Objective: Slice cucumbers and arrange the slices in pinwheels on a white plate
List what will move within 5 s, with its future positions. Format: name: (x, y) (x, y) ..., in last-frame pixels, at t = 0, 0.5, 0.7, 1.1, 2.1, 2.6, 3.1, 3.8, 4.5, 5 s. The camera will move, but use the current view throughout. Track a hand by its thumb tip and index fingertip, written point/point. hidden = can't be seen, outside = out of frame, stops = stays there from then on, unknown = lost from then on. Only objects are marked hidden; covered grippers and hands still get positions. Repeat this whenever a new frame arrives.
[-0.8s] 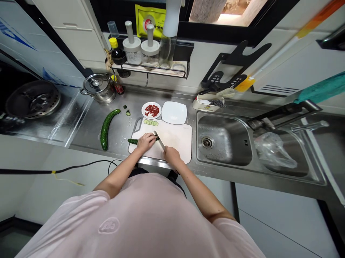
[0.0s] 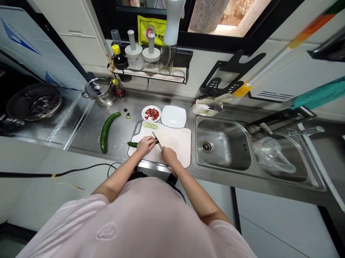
kitchen cleaver with black handle: (159, 143) (159, 144) (159, 144) (161, 147) (158, 142) (159, 144) (160, 146) (160, 146) (163, 152) (164, 153)
right hand: (164, 151)/(163, 152) (164, 152)/(163, 152) (164, 152)/(163, 152) (166, 156)/(165, 157) (162, 150)/(162, 150) (164, 152)/(163, 153) (165, 155)/(164, 155) (165, 155)/(164, 155) (168, 161)/(167, 161) (168, 163)/(168, 163)

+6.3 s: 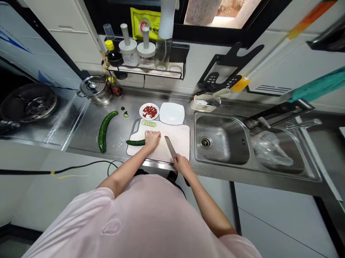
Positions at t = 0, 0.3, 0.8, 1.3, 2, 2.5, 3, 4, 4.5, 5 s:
kitchen cleaver with black handle: (171, 148) (172, 147) (172, 147) (172, 147) (171, 146) (169, 145) (167, 144) (166, 143) (165, 142) (161, 140)
thin cucumber slice: (160, 135) (156, 128) (156, 124) stops
left hand: (160, 137)/(160, 137) (157, 129)/(158, 128) (155, 126)/(155, 122) (155, 126)/(156, 123) (152, 126)/(152, 123) (152, 134)/(153, 133) (154, 137)/(155, 137) (154, 138)/(155, 137) stops
right hand: (175, 158)/(176, 159) (176, 158)/(176, 159) (176, 157)/(176, 158) (176, 156)/(176, 158) (176, 156)/(176, 158) (174, 155)/(174, 156) (171, 153)/(171, 155) (170, 152)/(170, 153) (170, 151)/(169, 152) (165, 149)/(165, 150)

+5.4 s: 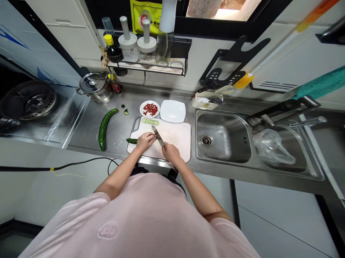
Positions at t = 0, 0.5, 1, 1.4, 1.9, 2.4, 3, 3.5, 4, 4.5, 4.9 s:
right hand: (164, 147)/(164, 148) (164, 147)/(164, 148) (166, 151)/(166, 152) (166, 151)/(166, 151) (164, 147)/(163, 147) (160, 141)/(159, 141) (164, 150)/(164, 150) (161, 143)/(160, 143) (165, 152)/(165, 152) (163, 149)/(163, 149) (162, 146)/(161, 146)

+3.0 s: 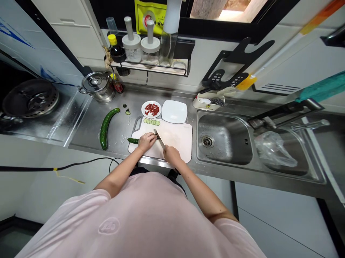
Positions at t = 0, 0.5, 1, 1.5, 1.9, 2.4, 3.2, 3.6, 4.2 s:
right hand: (166, 150)/(165, 150) (162, 143)/(161, 143) (167, 152)/(166, 152) (164, 149)/(164, 150) (163, 147)/(163, 147) (166, 153)/(166, 153) (164, 150)/(164, 151) (163, 147)/(162, 147) (165, 152)/(164, 152)

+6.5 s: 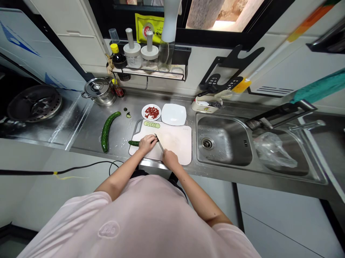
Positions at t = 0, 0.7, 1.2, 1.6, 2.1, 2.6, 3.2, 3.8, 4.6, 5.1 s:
kitchen cleaver with black handle: (161, 145) (160, 143) (162, 149) (164, 151) (164, 152) (171, 147) (173, 147) (173, 148) stops
thin cucumber slice: hidden hidden hidden hidden hidden hidden (163, 139) (165, 139) (161, 126) (161, 126)
left hand: (157, 140)/(157, 140) (157, 140)/(157, 140) (157, 140)/(157, 140) (157, 140)/(157, 140) (157, 140)/(157, 140) (156, 139)/(157, 138) (166, 142)/(167, 134) (166, 138)/(166, 137) (160, 123)/(162, 122) (160, 128)/(161, 125)
right hand: (165, 154)/(165, 154) (164, 151)/(163, 152) (168, 159)/(167, 158) (169, 161)/(168, 161) (170, 162)/(170, 163) (179, 157)/(178, 155) (180, 155)/(181, 148) (182, 156)/(182, 149) (184, 158)/(185, 152) (183, 157)/(184, 152)

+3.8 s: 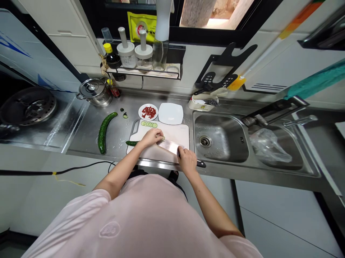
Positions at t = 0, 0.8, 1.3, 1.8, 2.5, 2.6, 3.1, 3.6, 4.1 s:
kitchen cleaver with black handle: (171, 147) (173, 148) (173, 147) (173, 147) (173, 146) (173, 145) (170, 144) (176, 135) (161, 140)
thin cucumber slice: (162, 138) (158, 126) stops
left hand: (163, 138)/(163, 137) (157, 123)/(159, 122) (157, 127)/(158, 125) (158, 127)/(159, 124) (157, 126)/(157, 123) (155, 126)/(155, 123) (151, 134)/(151, 133) (151, 139)/(151, 137) (152, 140)/(153, 138)
right hand: (179, 155)/(179, 148) (181, 157)/(182, 151) (181, 156)/(182, 151) (181, 155)/(181, 151) (182, 156)/(181, 152) (181, 156)/(180, 151) (177, 151)/(176, 150) (175, 145)/(174, 148) (165, 148)/(166, 150)

